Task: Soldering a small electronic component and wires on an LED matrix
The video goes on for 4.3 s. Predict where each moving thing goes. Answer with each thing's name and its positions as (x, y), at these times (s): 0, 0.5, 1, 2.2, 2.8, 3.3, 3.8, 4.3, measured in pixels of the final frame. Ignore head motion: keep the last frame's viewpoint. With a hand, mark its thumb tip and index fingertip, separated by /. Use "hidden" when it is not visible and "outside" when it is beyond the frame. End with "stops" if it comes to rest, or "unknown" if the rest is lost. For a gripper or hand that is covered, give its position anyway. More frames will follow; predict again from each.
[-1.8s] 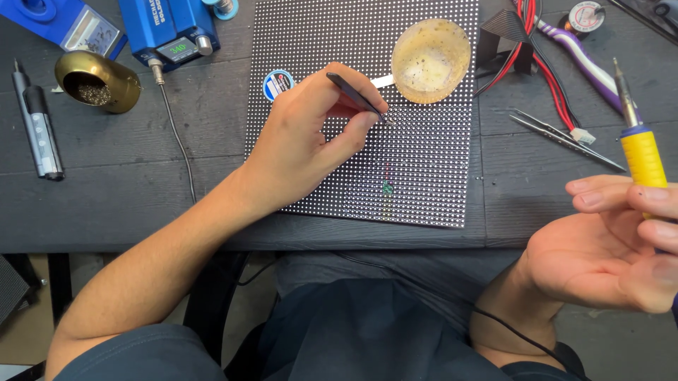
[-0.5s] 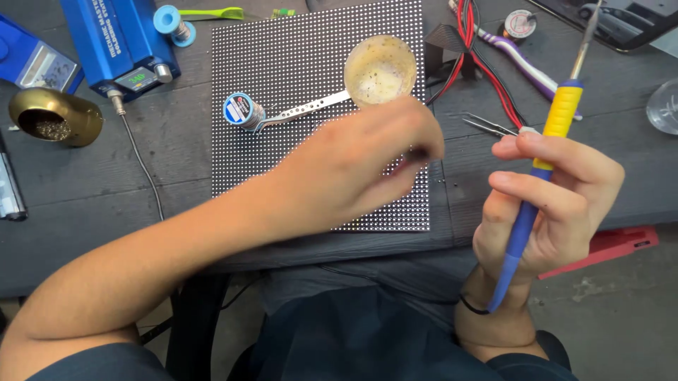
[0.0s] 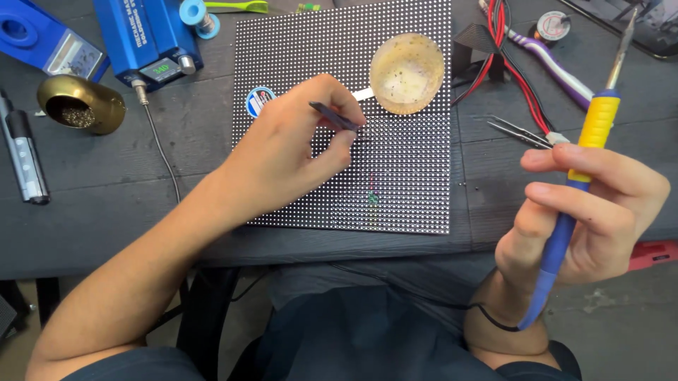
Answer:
black tweezers: (336, 116) (336, 117) (419, 151) (309, 119) (331, 163) (335, 167) (332, 167) (329, 168)
blue and yellow soldering iron: (582, 175) (574, 174) (536, 167) (501, 142) (505, 147) (491, 151) stops
left hand: (344, 134)/(353, 120) (344, 131)/(350, 122) (426, 174)/(436, 165) (318, 131)/(328, 116) (342, 160)/(341, 139) (331, 153)/(345, 147) (328, 156)/(344, 148) (327, 154)/(341, 151)
right hand: (539, 212)/(539, 187) (543, 188)/(535, 192) (453, 191)/(482, 161) (440, 154)/(467, 152) (452, 161)/(471, 153) (430, 181)/(448, 160) stops

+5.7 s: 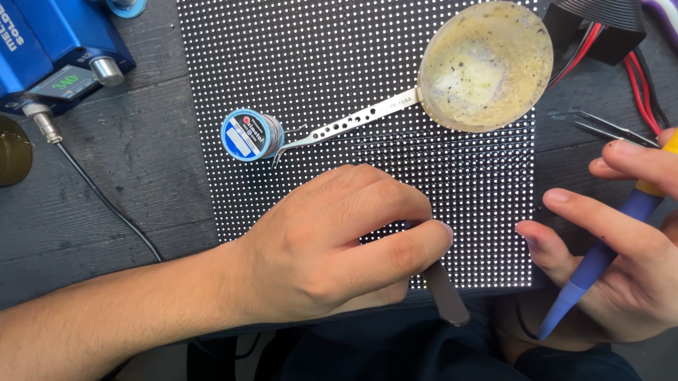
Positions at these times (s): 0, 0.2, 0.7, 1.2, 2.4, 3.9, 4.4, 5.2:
black tweezers: (435, 277) (438, 278) (443, 273) (442, 272) (447, 265) (462, 245) (470, 253) (462, 251)
left hand: (418, 248)/(439, 237) (421, 251)/(442, 236) (418, 245)/(443, 231) (417, 244)/(447, 231) (425, 240)/(448, 222) (424, 226)/(455, 228) (437, 241)/(460, 241) (439, 252)/(463, 248)

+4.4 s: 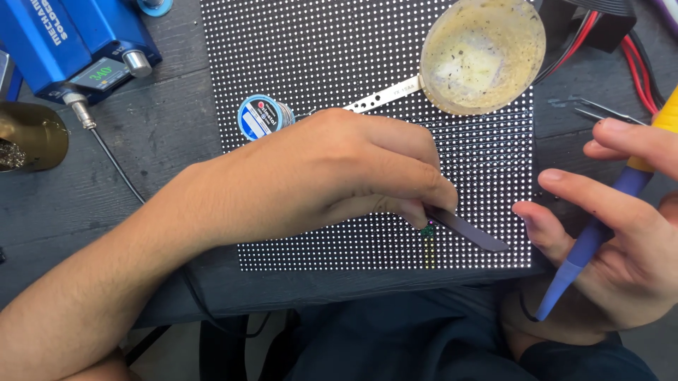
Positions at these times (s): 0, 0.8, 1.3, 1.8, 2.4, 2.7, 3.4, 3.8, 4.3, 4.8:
black tweezers: (456, 223) (449, 221) (454, 222) (445, 203) (395, 237) (407, 257) (420, 271) (423, 275) (420, 274) (417, 279)
blue and yellow soldering iron: (639, 171) (642, 171) (641, 172) (638, 173) (635, 181) (601, 194) (592, 192) stops
left hand: (426, 212)/(448, 214) (427, 221)/(450, 220) (430, 225)/(452, 219) (426, 215)/(455, 191) (391, 225)/(417, 210) (395, 255)/(417, 222) (406, 244)/(416, 230) (407, 244)/(416, 237) (403, 244)/(412, 236) (404, 242)/(410, 239)
right hand: (523, 202)/(556, 173) (525, 201)/(557, 174) (524, 202)/(557, 174) (526, 201)/(557, 174) (526, 213)/(555, 181) (514, 223)/(523, 198) (502, 224)/(519, 200) (504, 226)/(519, 200) stops

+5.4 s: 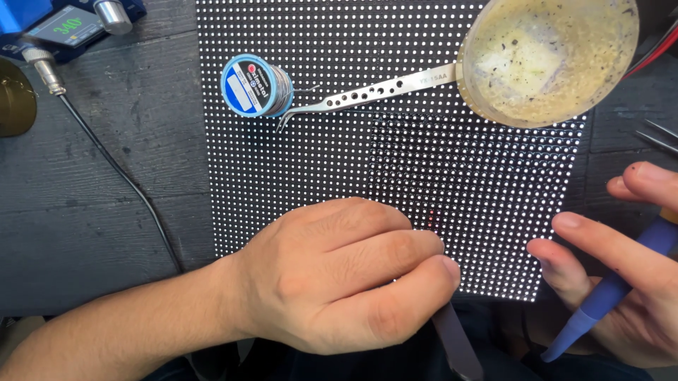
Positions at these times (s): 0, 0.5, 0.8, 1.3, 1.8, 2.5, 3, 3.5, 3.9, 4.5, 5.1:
left hand: (437, 274)/(442, 271) (437, 274)/(445, 269) (439, 276)/(442, 273) (438, 275)/(444, 272) (438, 277)/(446, 276) (449, 273)/(448, 283) (450, 279)/(439, 286) (448, 280)/(445, 287) (449, 279)/(446, 286) (448, 277)/(449, 283) (448, 276)/(446, 279)

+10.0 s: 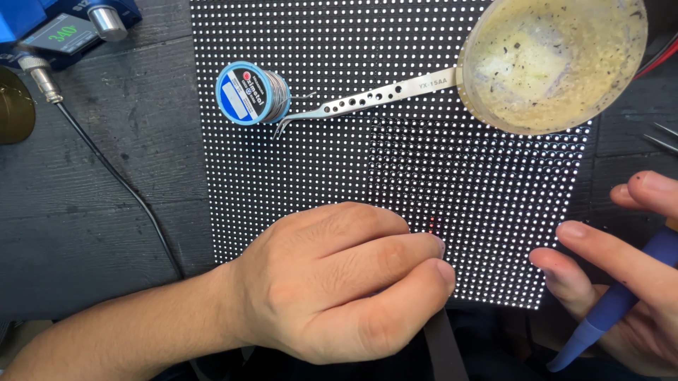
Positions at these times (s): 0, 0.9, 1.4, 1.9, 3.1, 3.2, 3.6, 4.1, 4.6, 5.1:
black tweezers: (439, 330) (441, 334) (441, 333) (437, 327) (431, 334) (432, 335) (431, 330) (428, 311) (434, 306) (438, 300)
left hand: (433, 281)/(440, 277) (435, 279)/(441, 280) (437, 283)/(441, 281) (435, 276)/(437, 275) (427, 282)/(444, 278) (426, 281)/(444, 279) (421, 274)/(440, 274) (413, 285)/(442, 254) (408, 296)/(445, 247) (413, 286)/(449, 243)

